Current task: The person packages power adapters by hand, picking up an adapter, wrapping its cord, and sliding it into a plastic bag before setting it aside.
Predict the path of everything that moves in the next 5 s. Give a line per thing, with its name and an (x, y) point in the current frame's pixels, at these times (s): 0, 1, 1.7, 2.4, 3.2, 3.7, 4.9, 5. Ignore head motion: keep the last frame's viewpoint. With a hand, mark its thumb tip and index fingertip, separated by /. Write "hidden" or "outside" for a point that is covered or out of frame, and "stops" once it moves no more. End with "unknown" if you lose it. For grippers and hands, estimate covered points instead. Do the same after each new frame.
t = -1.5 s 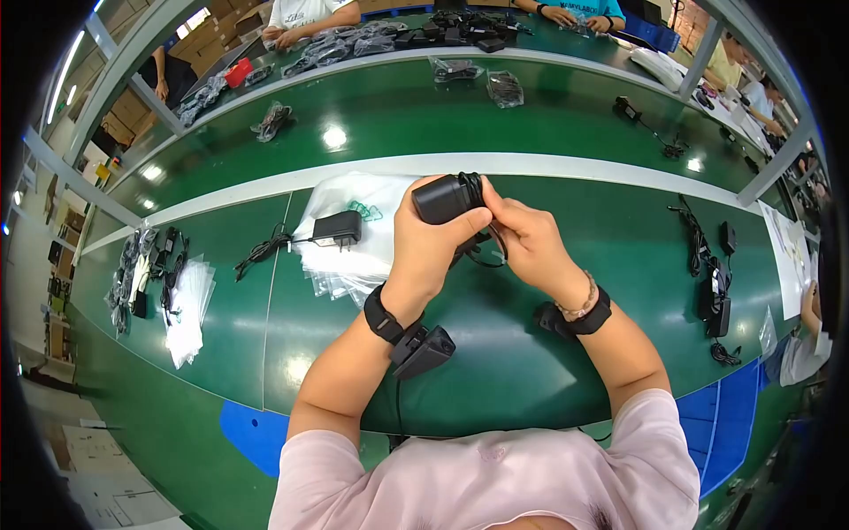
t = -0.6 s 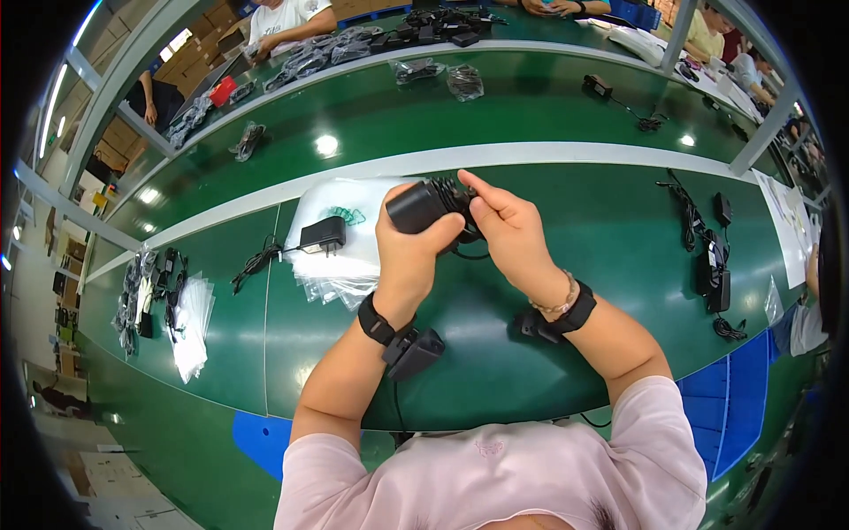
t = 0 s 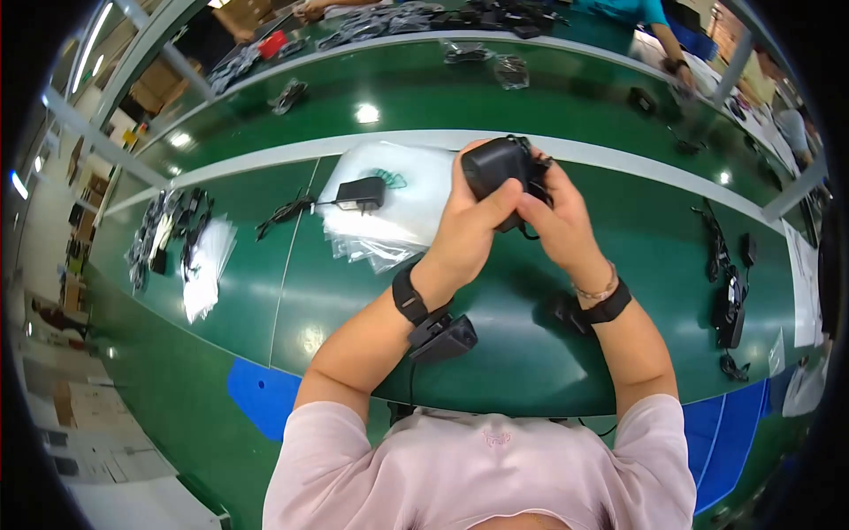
black power adapter with cord: (501, 170) (640, 142) (561, 215) (555, 255) (605, 200) (609, 197) (404, 164) (423, 166)
clear plastic bag: hidden (440, 178) (509, 207) (525, 197) (559, 145) (579, 144) (413, 182) (434, 180)
left hand: (513, 179)/(493, 141) (437, 174)/(415, 184) (534, 214)/(517, 229) (541, 225)/(544, 212) (597, 196)/(595, 189) (560, 214)/(562, 209) (498, 163)/(507, 159) (493, 180)/(503, 175)
right hand: (516, 198)/(520, 146) (590, 134)/(586, 113) (570, 231)/(582, 197) (555, 265)/(555, 212) (570, 213)/(590, 171) (574, 202)/(578, 163) (504, 177)/(513, 131) (499, 181)/(511, 139)

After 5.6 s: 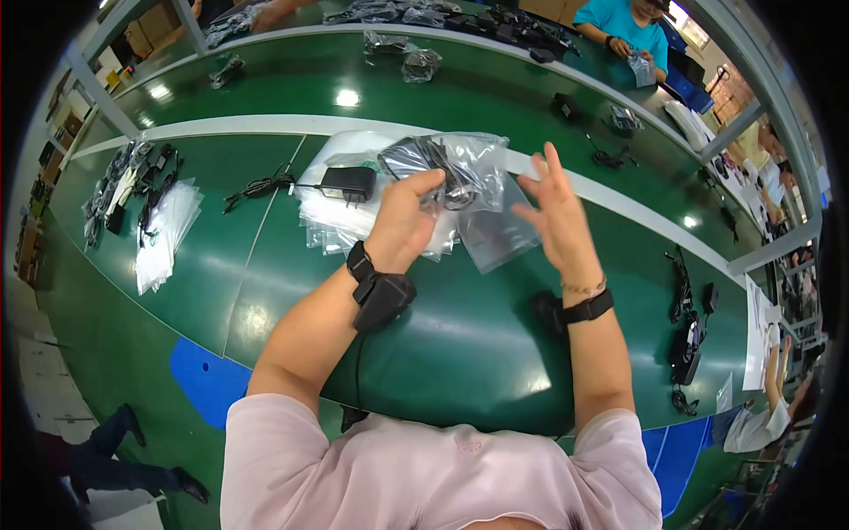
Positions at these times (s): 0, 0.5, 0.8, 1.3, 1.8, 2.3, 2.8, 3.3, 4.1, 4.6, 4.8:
black power adapter with cord: (422, 167) (479, 204) (498, 234) (493, 223) (471, 197) (472, 61) (460, 67) stops
clear plastic bag: (448, 170) (501, 193) (503, 207) (495, 214) (471, 193) (472, 61) (460, 67) stops
black power adapter with cord: (564, 106) (564, 106) (564, 106) (564, 106) (564, 106) (564, 106) (480, 61) (433, 138) (495, 175) (427, 143) (442, 168)
left hand: (447, 178)/(454, 168) (488, 208)/(487, 192) (505, 208)/(493, 188) (474, 179)/(464, 177) (456, 164)/(461, 172) (504, 291)/(493, 297) (495, 279)/(489, 289) (411, 102)/(448, 99) (510, 178)/(498, 162) (480, 165)/(452, 135) (480, 178)/(456, 141)
right hand: (541, 180)/(546, 152) (553, 180)/(537, 173) (523, 201)/(520, 194) (524, 191)/(508, 185) (502, 178)/(486, 171) (490, 88)/(486, 75) (560, 99)/(559, 94) (498, 229)/(468, 193) (528, 171)/(507, 142) (529, 176)/(508, 172) (502, 188)/(475, 204)

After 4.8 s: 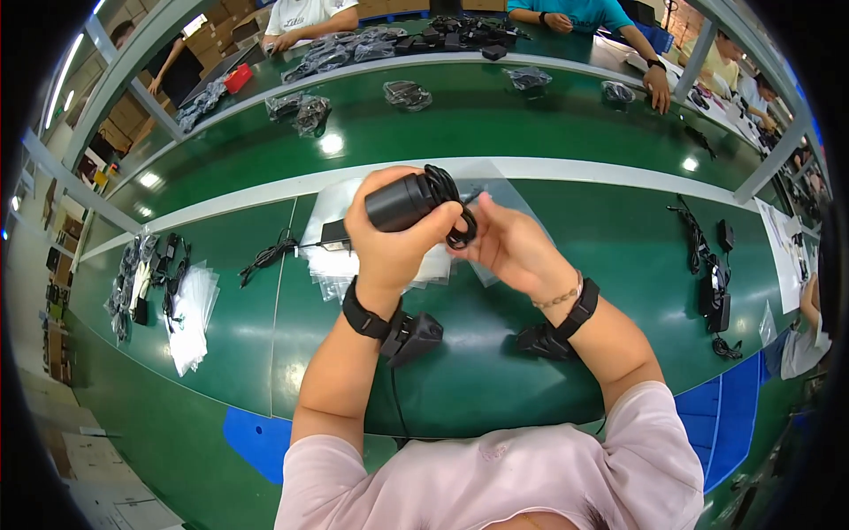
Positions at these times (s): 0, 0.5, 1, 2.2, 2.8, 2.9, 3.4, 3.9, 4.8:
black power adapter with cord: (411, 201) (440, 201) (561, 129) (686, 139) (562, 230) (557, 232) (545, 250) (541, 201) (526, 212)
clear plastic bag: (497, 205) (497, 205) (497, 205) (502, 223) (499, 228) (497, 225) (493, 214) (497, 186) (499, 193)
left hand: (445, 201)/(415, 173) (466, 200)/(450, 184) (536, 199)/(520, 184) (507, 247)/(503, 241) (533, 250)/(531, 245) (532, 240)/(529, 235) (541, 235)/(537, 231) (545, 227)/(544, 220) (486, 206)/(465, 174)
right hand: (476, 200)/(455, 223) (469, 222)/(468, 186) (580, 137)/(573, 116) (704, 135)/(697, 98) (575, 233)/(564, 225) (571, 239)/(562, 228) (532, 268)/(542, 225) (544, 219)/(565, 183) (529, 227)/(539, 191)

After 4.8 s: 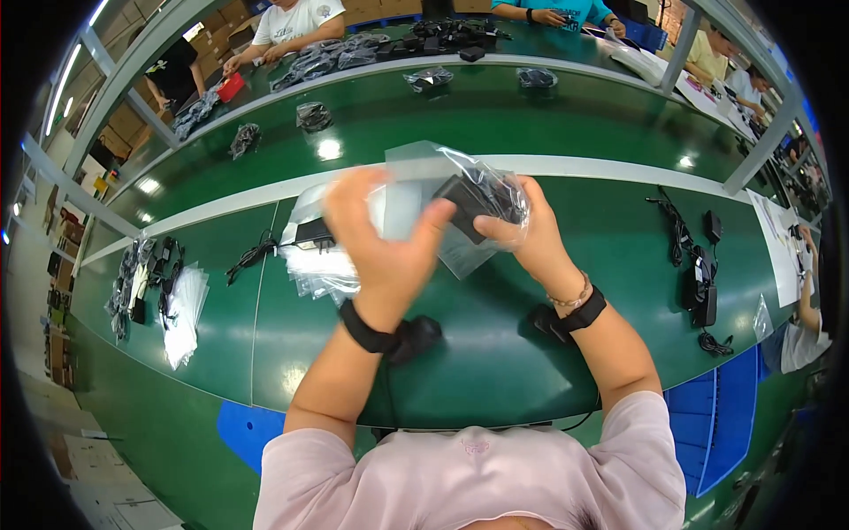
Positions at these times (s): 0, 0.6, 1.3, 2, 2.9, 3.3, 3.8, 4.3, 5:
black power adapter with cord: (478, 205) (435, 209) (424, 217) (431, 217) (417, 217) (404, 211) (431, 223) (427, 224) (442, 227)
clear plastic bag: (451, 188) (444, 213) (434, 222) (443, 224) (425, 219) (414, 210) (443, 227) (432, 224) (451, 230)
left hand: (427, 200)/(401, 171) (462, 220)/(460, 202) (455, 231)/(450, 208) (460, 236)/(458, 209) (433, 231)/(443, 220) (425, 226)/(435, 215) (459, 255)/(465, 222) (441, 242)/(455, 228) (448, 233)/(466, 222)
right hand: (479, 220)/(494, 184) (456, 241)/(470, 181) (480, 230)/(474, 200) (480, 224)/(485, 189) (472, 212)/(480, 164) (471, 222)/(460, 212) (475, 223)/(475, 223) (470, 222)/(471, 211) (497, 199)/(494, 204)

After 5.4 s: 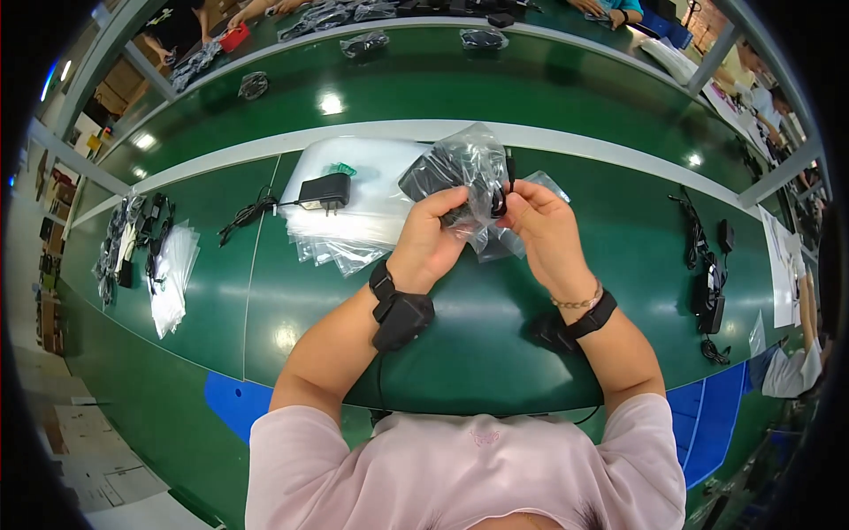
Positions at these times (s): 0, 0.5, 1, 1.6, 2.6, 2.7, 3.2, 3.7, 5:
black power adapter with cord: (448, 178) (461, 189) (457, 184) (445, 181) (528, 201) (517, 213) (481, 231) (474, 249) (493, 233)
clear plastic bag: (462, 175) (471, 189) (468, 190) (473, 187) (535, 188) (518, 199) (489, 209) (475, 221) (493, 207)
left hand: (456, 186)/(467, 174) (484, 210)/(492, 184) (481, 209)/(488, 186) (461, 189)/(472, 178) (489, 199)/(484, 161) (489, 189)/(483, 165) (469, 171)/(453, 201) (440, 152)/(437, 150) (421, 158)/(413, 131)
right hand: (517, 191)/(511, 179) (516, 192)/(511, 175) (496, 194)/(489, 175) (521, 188)/(520, 187) (560, 163)/(550, 156) (543, 173)/(540, 168) (568, 149)/(531, 152) (504, 200)/(491, 196) (518, 189)/(514, 190)

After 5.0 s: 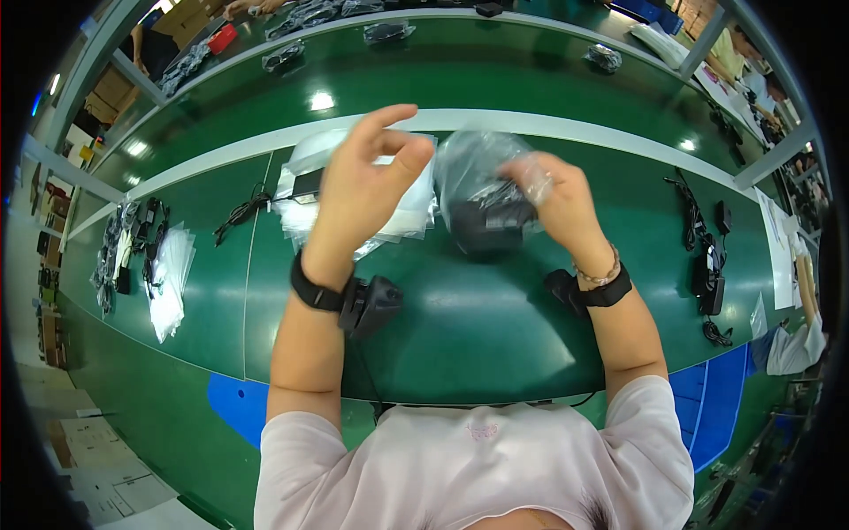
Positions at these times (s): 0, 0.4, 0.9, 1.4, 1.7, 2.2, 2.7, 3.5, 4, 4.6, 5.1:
black power adapter with cord: (488, 219) (484, 196) (480, 203) (507, 64) (479, 15) (471, 46) stops
clear plastic bag: (487, 192) (484, 181) (480, 192) (507, 63) (479, 15) (471, 46) stops
black power adapter with two-plug cord: hidden hidden hidden hidden hidden hidden (696, 223) (685, 206) (490, 186) (475, 180) (465, 175)
left hand: (414, 148)/(405, 121) (485, 186)/(484, 171) (454, 169)/(458, 168) (452, 210)/(454, 201) (474, 267)/(475, 266) (469, 266)/(472, 266) (557, 300)/(566, 289) (624, 281)/(620, 296) (497, 155)/(497, 141) (486, 151)/(482, 141) (511, 187)/(475, 148)
right hand: (512, 176)/(508, 177) (510, 173)/(497, 165) (509, 180)/(487, 171) (530, 66)/(517, 51) (495, 38)/(484, 31) (519, 91)/(505, 67) (688, 230)/(697, 207) (764, 143)/(760, 131) (600, 150)/(587, 129) (540, 125)/(509, 112) (518, 148)/(501, 113)

